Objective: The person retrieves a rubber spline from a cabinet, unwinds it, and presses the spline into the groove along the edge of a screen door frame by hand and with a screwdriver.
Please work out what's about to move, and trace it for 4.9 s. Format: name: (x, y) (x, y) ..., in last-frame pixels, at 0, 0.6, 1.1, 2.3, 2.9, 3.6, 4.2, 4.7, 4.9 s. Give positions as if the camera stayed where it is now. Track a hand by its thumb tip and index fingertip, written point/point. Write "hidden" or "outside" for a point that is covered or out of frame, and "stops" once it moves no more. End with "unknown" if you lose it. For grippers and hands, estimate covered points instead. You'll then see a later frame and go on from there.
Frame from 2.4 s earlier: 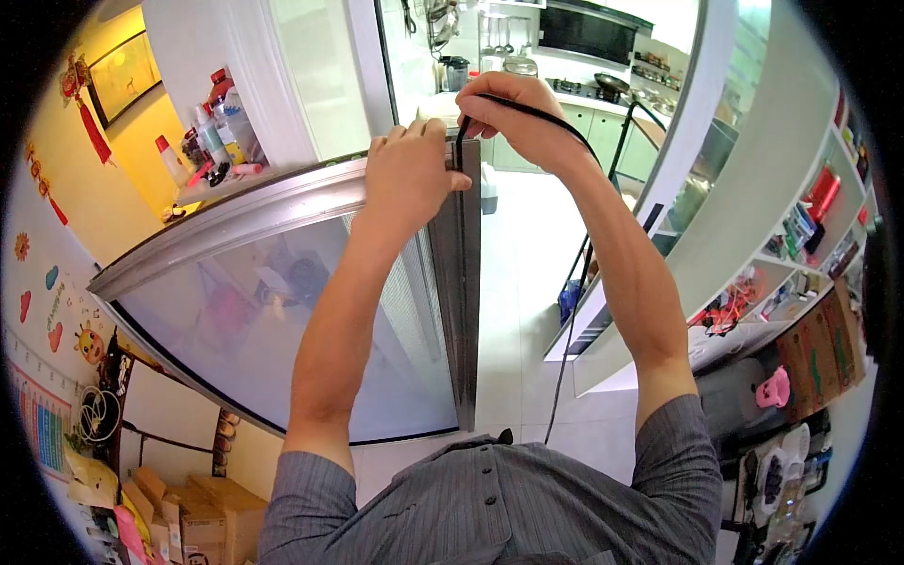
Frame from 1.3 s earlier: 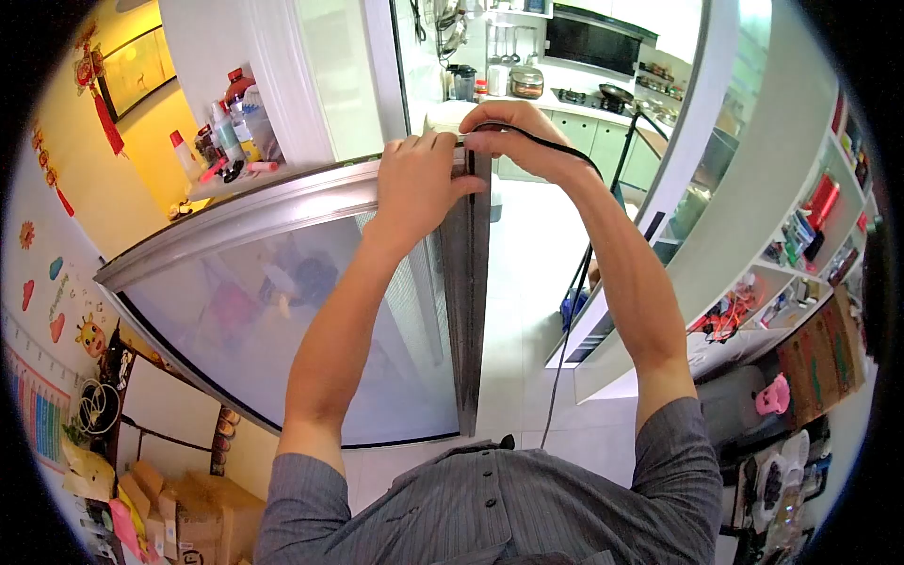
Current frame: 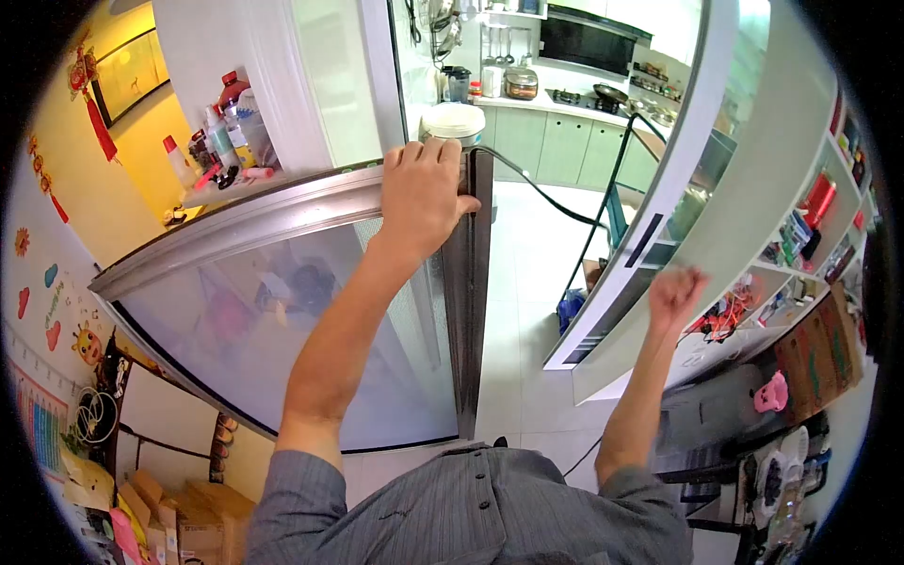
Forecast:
black rubber spline: (544, 195) (469, 139) (501, 259) (473, 185) (474, 220) (475, 232) (473, 234) (467, 235) (473, 238)
left hand: (474, 208)/(455, 147) (472, 207)/(456, 145) (475, 204)/(473, 136) (463, 166)/(472, 133) (469, 169)/(476, 134) (480, 181)/(478, 137) (481, 184)/(475, 135) (480, 176)/(478, 137) (481, 175)/(474, 135)
right hand: (706, 275)/(695, 276) (451, 103)/(447, 107) (519, 206)/(514, 205) (477, 221)/(482, 221) (478, 274)/(481, 276) (475, 283)/(481, 282) (475, 283)/(479, 286) (481, 301)/(491, 294) (476, 285)/(483, 272)

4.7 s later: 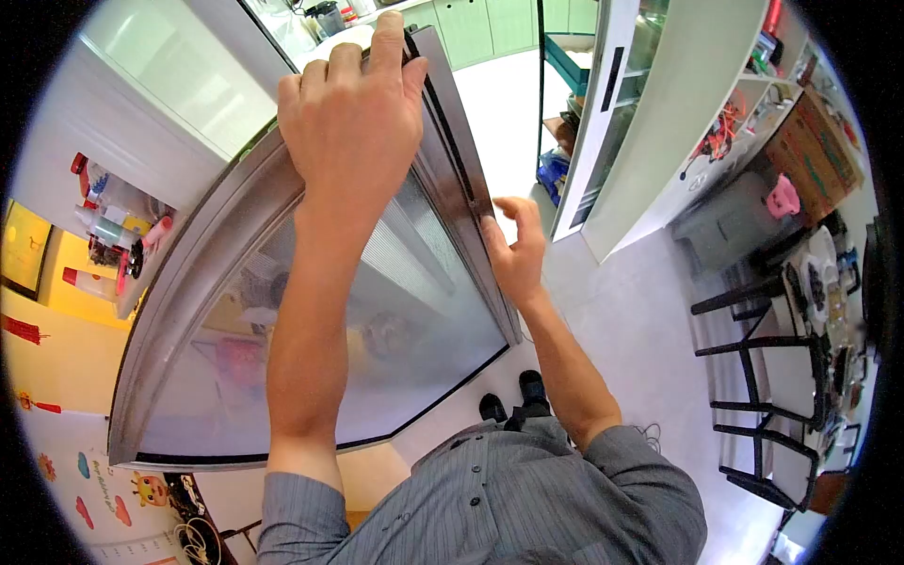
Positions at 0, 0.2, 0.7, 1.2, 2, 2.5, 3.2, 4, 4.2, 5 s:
black rubber spline: (451, 148) (450, 148) (454, 155) (456, 157) (617, 460) stops
black-handled screwdriver: hidden hidden hidden hidden hidden hidden (801, 297) (801, 297) (801, 297) (813, 278)
left hand: (430, 64)/(402, 15) (429, 62)/(395, 16) (431, 65)/(391, 18) (432, 67)/(391, 22) (391, 72)/(350, 18) (574, 152)/(535, 104) (699, 328)/(698, 312) (734, 293)/(730, 283) (751, 294)/(745, 284) (785, 290)/(778, 287)
right hand: (489, 216)/(497, 202) (473, 200)/(473, 182) (479, 206)/(475, 184) (478, 205)/(476, 187) (561, 516)/(561, 515) (624, 480)/(621, 479) (729, 403)/(727, 403) (800, 305)/(798, 306) (808, 306)/(808, 306) (818, 291)/(816, 291)

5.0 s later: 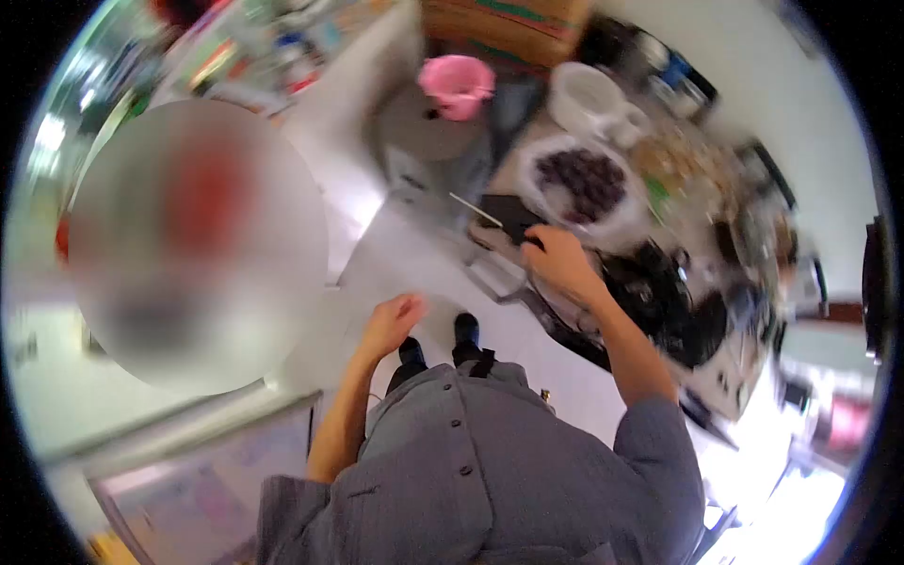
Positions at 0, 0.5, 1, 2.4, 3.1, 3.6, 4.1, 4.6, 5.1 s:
black-handled screwdriver: (506, 227) (273, 374) (204, 470) (177, 492) (169, 487) stops
left hand: (420, 310)/(420, 298) (253, 391)/(260, 384) (206, 471)/(206, 468) (151, 491)/(155, 492) (149, 478)/(157, 476) (143, 493)/(144, 492) (92, 491)/(94, 492) (84, 483)/(81, 469) (88, 484)/(82, 474)
right hand: (527, 249)/(530, 241) (280, 381)/(268, 374) (198, 491)/(186, 490) (186, 502)/(170, 489) (178, 498)/(163, 489) stops

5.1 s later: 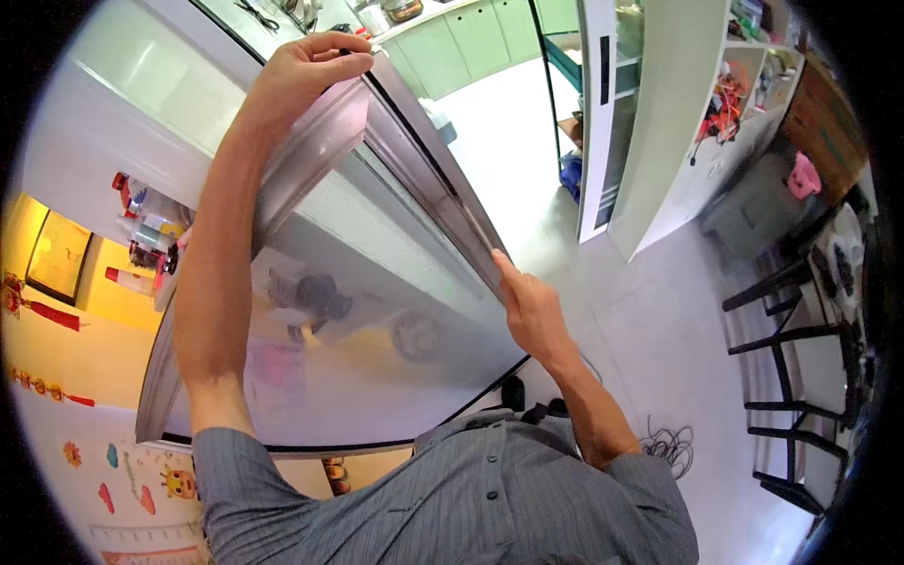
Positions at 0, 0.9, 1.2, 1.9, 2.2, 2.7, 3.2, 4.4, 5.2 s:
black-handled screwdriver: (497, 254) (497, 248) (505, 250) (492, 234) (499, 248) (498, 239) (502, 247) (499, 239) (503, 255)
right hand: (503, 283)/(497, 249) (514, 282)/(495, 243) (521, 282)/(504, 243) (512, 270)/(493, 231) (519, 282)/(498, 243) (520, 275)/(501, 235) (525, 279)/(502, 242) (520, 275)/(500, 239) (520, 283)/(507, 248)

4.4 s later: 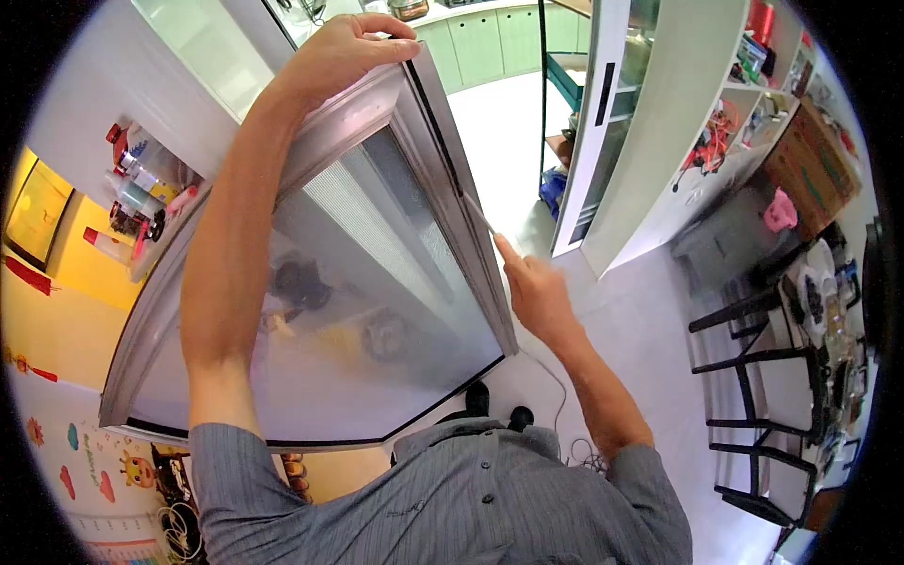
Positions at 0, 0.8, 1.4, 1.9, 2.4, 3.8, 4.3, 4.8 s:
black-handled screwdriver: (499, 240) (502, 255) (548, 222) (501, 237) (496, 187) (553, 205) (544, 198) (509, 181)
left hand: (414, 49)/(411, 44) (414, 48)/(411, 45) (414, 54)/(412, 47) (417, 50)/(411, 45) (413, 51)/(407, 43) (405, 32)/(411, 21) (410, 47)/(417, 28) (405, 47)/(409, 32)
right hand: (514, 276)/(500, 239) (516, 283)/(507, 249) (536, 256)/(537, 213) (512, 269)/(503, 230) (536, 193)/(511, 183) (595, 238)/(591, 212) (583, 187)/(591, 187) (519, 151)/(537, 159)

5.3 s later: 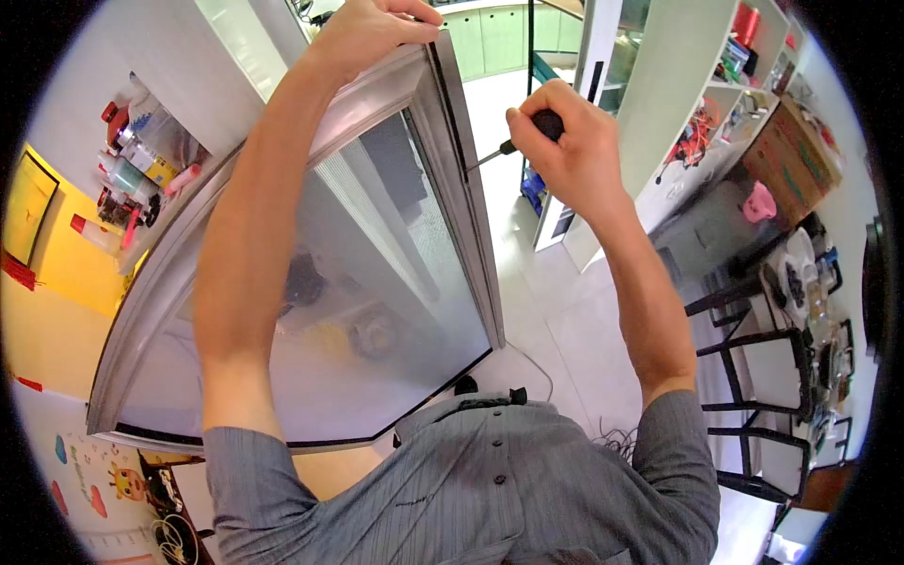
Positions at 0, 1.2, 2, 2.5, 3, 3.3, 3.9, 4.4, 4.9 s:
black-handled screwdriver: (511, 145) (519, 126) (483, 124) (489, 130) (501, 137) (501, 136) (517, 116) (491, 210) (484, 199)
right hand: (512, 111)/(531, 117) (524, 95)/(542, 103) (491, 47)/(489, 95) (506, 56)/(506, 103) (520, 77)/(516, 121) (516, 66)/(511, 112) (480, 91)/(492, 127) (476, 199)/(481, 194) (471, 190)/(472, 191)

